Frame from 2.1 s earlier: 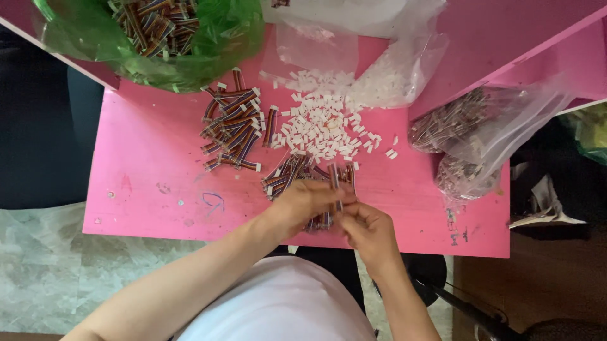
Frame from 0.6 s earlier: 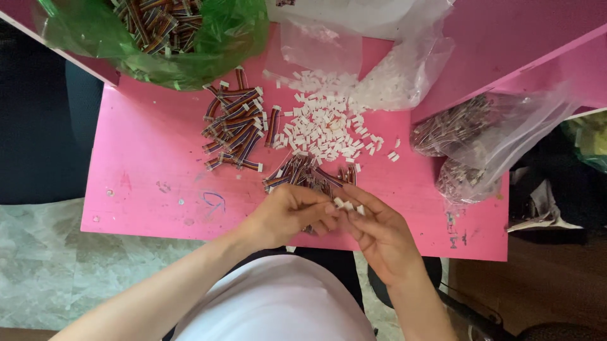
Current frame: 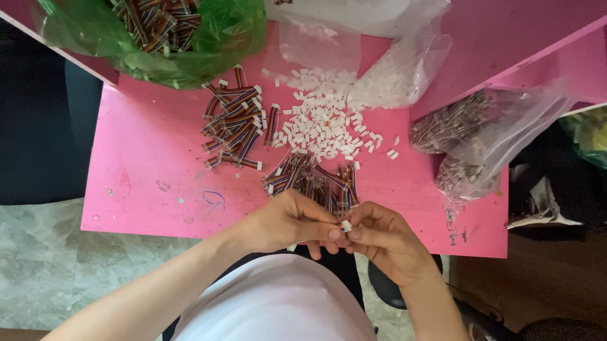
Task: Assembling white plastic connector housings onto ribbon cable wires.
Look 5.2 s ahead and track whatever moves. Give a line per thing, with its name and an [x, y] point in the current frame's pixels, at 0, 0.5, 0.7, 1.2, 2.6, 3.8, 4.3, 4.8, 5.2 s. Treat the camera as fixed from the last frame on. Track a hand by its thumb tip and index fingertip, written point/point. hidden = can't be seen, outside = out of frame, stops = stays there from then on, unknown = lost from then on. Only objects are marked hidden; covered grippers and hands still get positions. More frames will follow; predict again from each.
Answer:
multicolored ribbon cable: [327, 230] [301, 238] [302, 236] [319, 218] [308, 211] [249, 160] hidden hidden hidden
white connector housing: [347, 226] [343, 230] [343, 227] [339, 219] [325, 211] [268, 157] hidden hidden hidden
left hand: [336, 233]/[341, 239] [331, 235]/[332, 244] [330, 232]/[331, 241] [332, 228]/[324, 239] [310, 218]/[307, 222] [254, 158]/[261, 158] [238, 176]/[247, 142] [264, 142]/[252, 141] [263, 145]/[260, 139]
right hand: [358, 229]/[354, 221] [355, 230]/[342, 220] [356, 228]/[344, 217] [347, 223]/[340, 215] [330, 215]/[325, 207] [355, 213]/[347, 200] unknown

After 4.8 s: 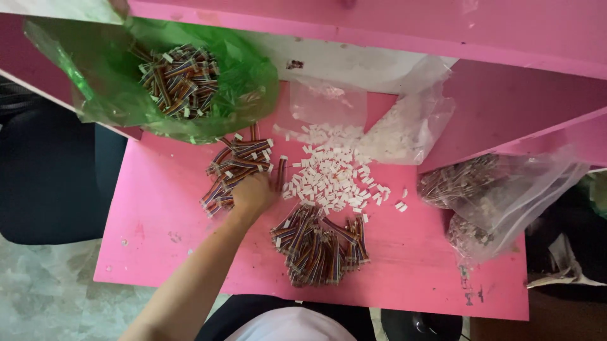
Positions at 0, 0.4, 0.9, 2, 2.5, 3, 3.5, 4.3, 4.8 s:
handful of white connector housings: hidden hidden hidden [389, 184] [365, 246] [355, 257] [372, 248] [364, 253] [364, 261]
multicolored ribbon cable: hidden hidden hidden hidden [335, 209] [336, 201] [341, 251] [336, 248] [330, 245]
left hand: [270, 183]/[259, 182] [269, 188]/[267, 181] [271, 188]/[270, 177] [339, 233]/[347, 221] [333, 219]/[343, 208] [341, 221]/[349, 222] [352, 245]/[360, 250] [336, 239]/[346, 243] [331, 249]/[338, 256]
right hand: [478, 321]/[466, 294] [350, 189]/[354, 177] [291, 190]/[291, 148] [400, 168]/[393, 166] [350, 224]/[339, 233] [339, 233]/[340, 243] [365, 215]/[350, 224] [355, 234]/[341, 221] [350, 236]/[337, 224]

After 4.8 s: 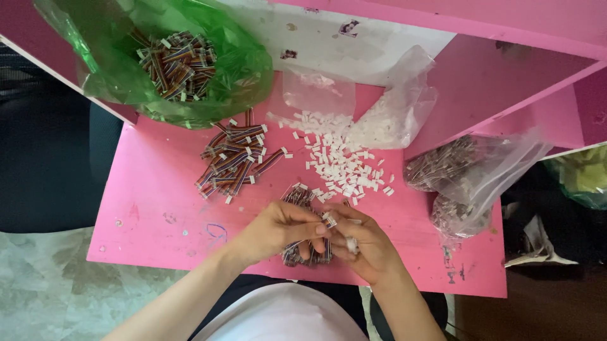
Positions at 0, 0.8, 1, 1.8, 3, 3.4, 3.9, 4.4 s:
handful of white connector housings: [352, 243] [362, 248] [361, 247] [349, 249] [351, 251] [350, 251] [345, 254] [341, 242]
multicolored ribbon cable: [319, 227] [287, 233] [287, 233] [305, 217] [307, 222] [308, 223] [301, 218] [276, 186]
white connector housing: [330, 219] [326, 227] [326, 227] [321, 219] [320, 221] [320, 221] [318, 219] [294, 185]
left hand: [320, 230]/[327, 238] [313, 231]/[312, 239] [313, 232]/[312, 240] [311, 226]/[308, 232] [302, 219]/[300, 229] [305, 228]/[304, 234] [309, 226]/[304, 230] [289, 186]/[273, 196]
right hand: [338, 220]/[326, 209] [337, 226]/[324, 222] [338, 229]/[328, 220] [324, 227]/[320, 219] [325, 226]/[321, 217] [325, 225]/[321, 217] [321, 225]/[318, 217] [322, 219]/[321, 214]

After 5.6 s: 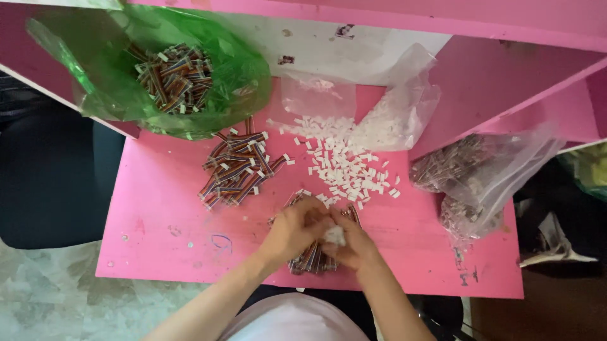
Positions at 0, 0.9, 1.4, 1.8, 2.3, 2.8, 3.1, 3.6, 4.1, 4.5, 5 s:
handful of white connector housings: [335, 236] [378, 262] [365, 260] [366, 255] [369, 247] [371, 238] [361, 240] [357, 239] [358, 242] [355, 255] [371, 263]
multicolored ribbon cable: hidden hidden hidden [339, 216] [330, 241] [326, 223] [331, 241] [326, 245] [325, 242] [324, 238] [308, 246]
left hand: [328, 225]/[325, 215] [325, 254]/[327, 251] [333, 246]/[339, 241] [344, 226]/[347, 235] [344, 226]/[351, 236] [329, 223]/[338, 226] [337, 244]/[342, 254] [329, 245]/[336, 252] [327, 244]/[335, 249] [326, 241]/[335, 245] [324, 243]/[326, 250]
right hand: [336, 209]/[323, 216] [363, 233]/[355, 247] [356, 233]/[356, 250] [342, 243]/[340, 248] [366, 212]/[349, 215] [378, 219]/[352, 210] [366, 218]/[342, 210] [359, 222]/[338, 215] [355, 223]/[342, 214] [349, 226]/[331, 222] [351, 238]/[342, 231]

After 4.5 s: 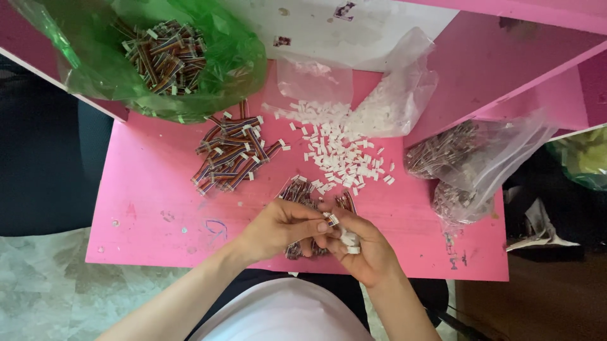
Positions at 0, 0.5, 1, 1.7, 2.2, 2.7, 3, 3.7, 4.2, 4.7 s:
handful of white connector housings: [350, 241] [366, 248] [366, 244] [355, 244] [349, 243] [346, 244] [343, 243] [342, 243] [367, 222] [345, 259]
multicolored ribbon cable: [320, 224] [304, 232] [297, 228] [312, 213] [310, 209] [308, 210] [305, 208] [302, 208] hidden hidden
white connector housing: [332, 219] [335, 223] [333, 221] [329, 215] [325, 210] [325, 209] [321, 207] [320, 211] hidden hidden
left hand: [322, 227]/[330, 231] [320, 228]/[322, 236] [320, 223]/[319, 233] [314, 220]/[313, 229] [312, 217]/[313, 227] [310, 222]/[307, 224] [311, 215]/[307, 219] [305, 215]/[306, 213] [271, 169]/[265, 144] [309, 238]/[317, 225]
right hand: [344, 213]/[326, 208] [346, 224]/[337, 217] [346, 225]/[335, 217] [333, 218]/[330, 213] [331, 216]/[327, 209] [326, 219]/[324, 214] [326, 217]/[322, 212] [323, 216]/[320, 209] [366, 190]/[352, 198] [330, 231]/[323, 246]

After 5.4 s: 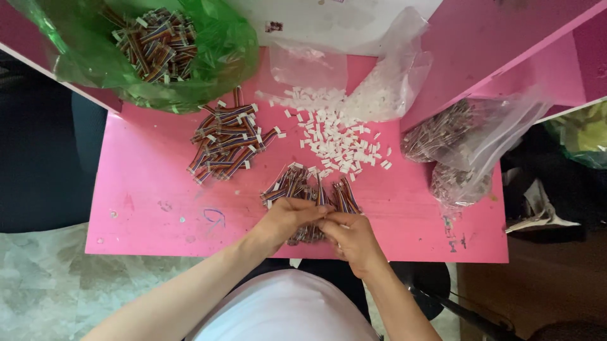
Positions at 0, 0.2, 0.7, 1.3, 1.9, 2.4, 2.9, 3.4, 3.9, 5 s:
handful of white connector housings: [351, 240] [353, 236] [359, 225] [355, 239] [364, 241] [371, 238] [370, 239] [370, 239] [368, 240] [365, 217]
multicolored ribbon cable: [321, 196] [316, 206] [312, 220] [320, 217] [320, 220] [294, 222] [294, 221] [294, 221] [309, 218] [316, 214]
left hand: [322, 210]/[329, 212] [315, 181]/[328, 184] [327, 204]/[335, 211] [324, 218]/[335, 220] [322, 224]/[327, 232] [316, 219]/[319, 226] stops
right hand: [322, 223]/[322, 230] [318, 228]/[314, 228] [346, 192]/[333, 196] [340, 209]/[332, 207] [340, 223]/[326, 210] [344, 214]/[329, 206] [344, 212]/[329, 205] [344, 215]/[329, 207] stops

